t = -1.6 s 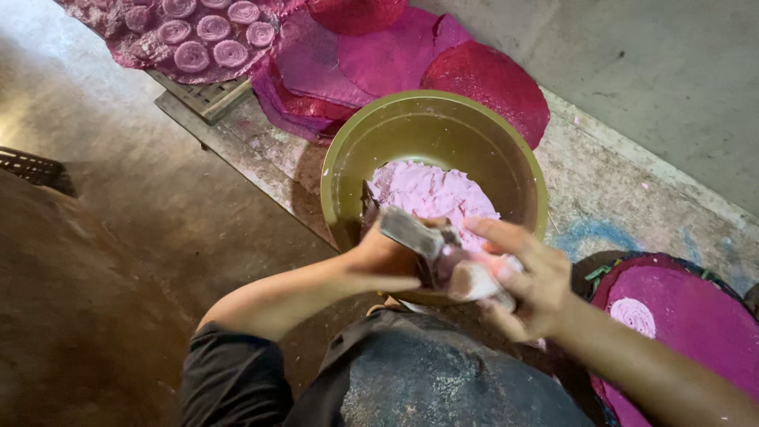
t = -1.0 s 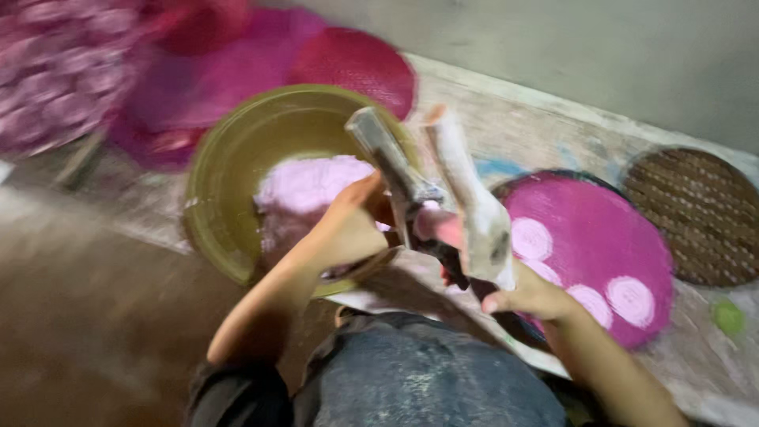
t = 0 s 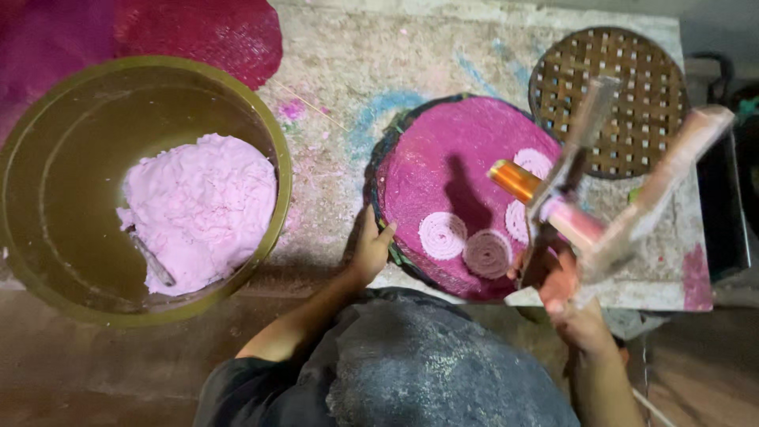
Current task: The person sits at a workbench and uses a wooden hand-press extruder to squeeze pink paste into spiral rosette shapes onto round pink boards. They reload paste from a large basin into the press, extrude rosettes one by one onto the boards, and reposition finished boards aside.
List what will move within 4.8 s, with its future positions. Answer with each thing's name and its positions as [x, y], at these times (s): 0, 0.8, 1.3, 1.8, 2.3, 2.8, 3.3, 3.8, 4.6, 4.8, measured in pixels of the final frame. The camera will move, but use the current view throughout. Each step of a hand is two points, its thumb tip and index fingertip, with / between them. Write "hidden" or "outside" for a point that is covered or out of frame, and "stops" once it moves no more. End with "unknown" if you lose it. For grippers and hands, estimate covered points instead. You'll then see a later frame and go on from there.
wooden hand-press extruder: [567, 216] [470, 183] [468, 173] [460, 161] [470, 164] [511, 176] [554, 178] [467, 203] [450, 170] [474, 171]
left hand: [397, 218]/[378, 190] [397, 103]/[416, 88] [382, 68]/[402, 76] [370, 57]/[399, 62] [378, 44]/[427, 54] [421, 212]/[423, 172] [305, 202]/[310, 180] [363, 109]/[419, 98] [345, 75]/[377, 86] [369, 81]/[401, 88]
right hand: [551, 306]/[543, 235] [535, 216]/[503, 248] [531, 217]/[522, 245] [522, 205]/[497, 241] [535, 202]/[500, 235] [558, 220]/[515, 226] [602, 229]/[530, 212] [526, 225]/[498, 256] [500, 199]/[492, 244] [525, 191]/[519, 239]

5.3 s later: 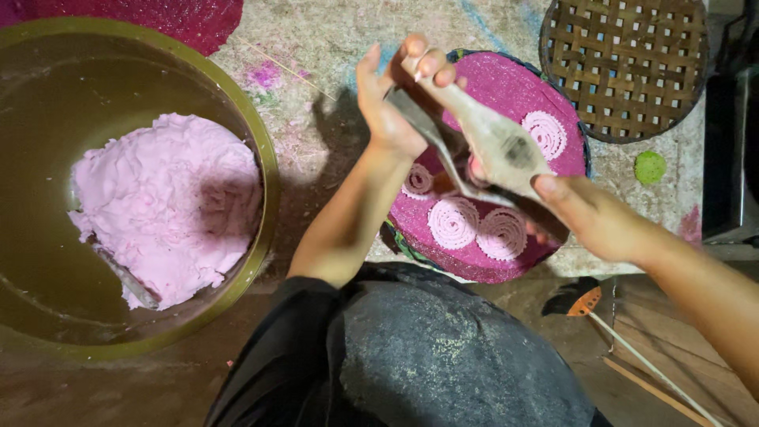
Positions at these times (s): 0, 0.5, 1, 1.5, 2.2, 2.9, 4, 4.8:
wooden hand-press extruder: [489, 154] [484, 161] [450, 151] [494, 201] [500, 205] [540, 178] [533, 158] [561, 141]
left hand: [369, 47]/[411, 57] [366, 53]/[406, 66] [331, 36]/[371, 53] [403, 70]/[442, 90] [426, 161]/[440, 167] [431, 175]/[439, 161] [457, 32]/[475, 68] outside/[494, 41]
right hand: [545, 179]/[529, 224] [538, 187]/[527, 238] [499, 181]/[493, 229] [558, 231]/[523, 268] [565, 239]/[527, 267] [583, 228]/[538, 209] [570, 191]/[556, 225] [606, 176]/[584, 207]

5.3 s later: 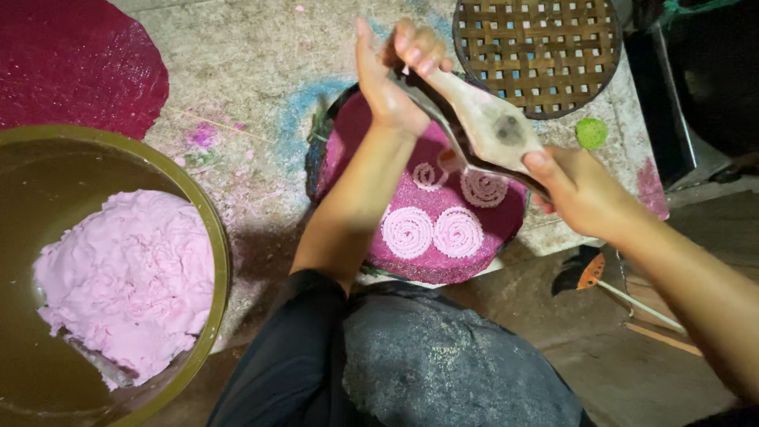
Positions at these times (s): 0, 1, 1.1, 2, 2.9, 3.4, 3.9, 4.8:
wooden hand-press extruder: [484, 128] [477, 147] [490, 134] [505, 150] [533, 163] [583, 197] [583, 182] outside
left hand: [356, 22]/[397, 53] [362, 48]/[392, 74] [379, 36]/[409, 62] [410, 31]/[448, 47] [441, 149]/[446, 143] [418, 142]/[425, 143] [420, 140]/[431, 127] outside
right hand: [533, 154]/[523, 181] [524, 168]/[528, 211] [537, 156]/[533, 189] [553, 174]/[553, 221] [570, 202]/[533, 222] [607, 252]/[551, 238] [607, 239]/[552, 228] outside/[260, 411]

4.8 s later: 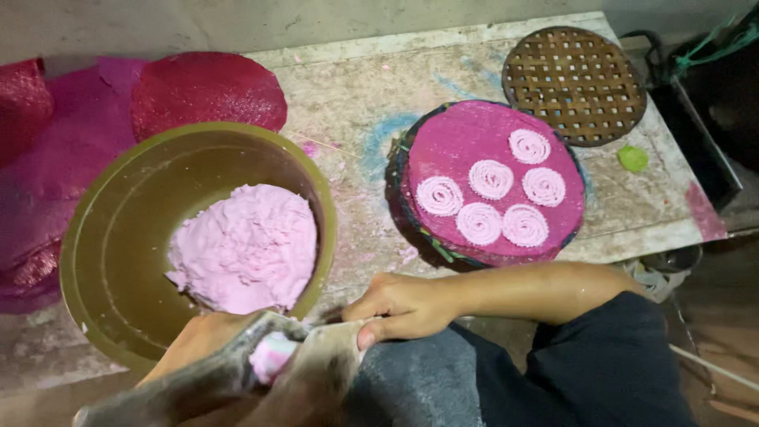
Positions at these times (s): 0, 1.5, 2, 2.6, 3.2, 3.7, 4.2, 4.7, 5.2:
wooden hand-press extruder: [279, 362] [149, 292] [151, 297] [151, 292] [213, 272] [200, 263] [199, 249] [148, 252] [84, 245]
flat metal knife: [222, 308] [222, 308] [246, 309] [276, 310] [229, 283] [205, 280] [180, 257] [189, 237] [209, 317]
left hand: [311, 386]/[318, 360] [175, 283]/[148, 283] [180, 281]/[138, 278] [181, 282]/[145, 278] [240, 270]/[208, 248] [227, 271]/[189, 237] [231, 260]/[206, 245] [176, 261]/[131, 243] [140, 259]/[128, 246]
right hand: [363, 347]/[367, 340] [283, 247]/[279, 241] [270, 221]/[278, 217] [323, 296]/[281, 295] [273, 255]/[257, 246] [254, 260]/[235, 250] [270, 231]/[240, 217] [254, 243]/[219, 222] [256, 272]/[215, 254]

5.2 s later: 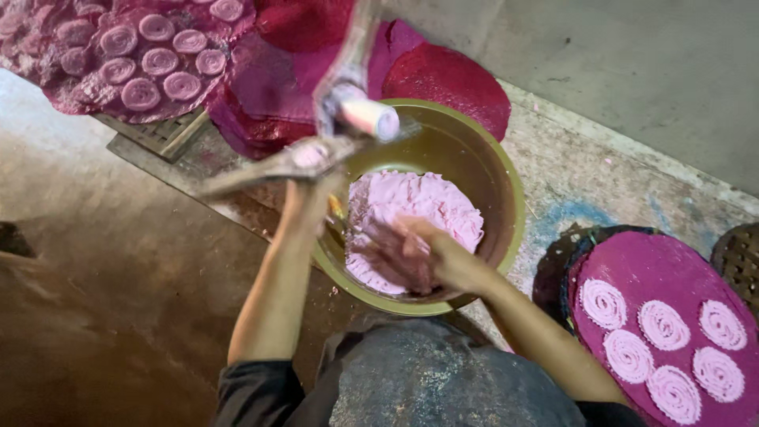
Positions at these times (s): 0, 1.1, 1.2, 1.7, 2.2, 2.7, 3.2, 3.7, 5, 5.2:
wooden hand-press extruder: [323, 140] [639, 368] [673, 377] outside [669, 352] outside [675, 343] [663, 307] [706, 289] [681, 294]
round pink board with dark rim: [664, 326] [664, 326] [664, 326] [624, 324] [680, 321] [633, 325] [662, 323] stops
left hand: [345, 175]/[341, 161] [598, 387]/[650, 345] [612, 313]/[644, 264] [542, 273]/[543, 249] [589, 218]/[637, 236] [551, 296]/[553, 279] [620, 222]/[678, 227] [603, 211]/[617, 213] [647, 170]/[673, 189] [617, 174]/[647, 191]
right hand: [411, 246]/[394, 210] outside/[619, 401] outside/[661, 411] outside [755, 416]/[656, 408] outside/[742, 405] [740, 399]/[651, 405] [712, 359]/[657, 371] outside/[695, 368] [724, 349]/[673, 392]

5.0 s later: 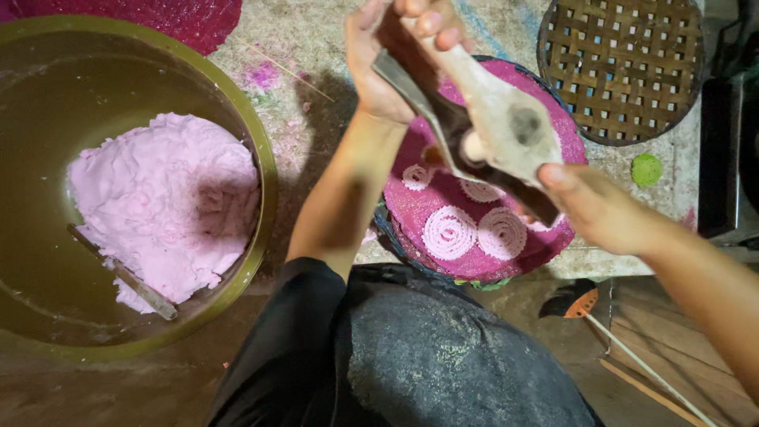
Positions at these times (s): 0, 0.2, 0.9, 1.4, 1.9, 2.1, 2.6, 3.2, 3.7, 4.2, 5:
wooden hand-press extruder: [492, 133] [470, 150] [472, 160] [530, 131] [555, 162] [586, 156] [586, 191] [579, 197] [576, 188] [551, 200] [496, 192]
left hand: outside/[412, 17] [341, 23]/[383, 36] [345, 40]/[389, 52] outside [432, 195]/[431, 138] [405, 194]/[422, 174] [385, 222]/[371, 177] [340, 209]/[335, 209] [280, 200]/[301, 182] [504, 283]/[518, 271] [391, 118]/[474, 57]
right hand: [553, 166]/[519, 202] [526, 186]/[502, 235] [534, 189]/[505, 233] [603, 175]/[544, 160] [628, 218]/[549, 196] [660, 225]/[554, 190] [584, 228]/[533, 265] [565, 256]/[527, 286] [558, 250]/[533, 280] [520, 272]/[528, 303] [581, 219]/[499, 225]

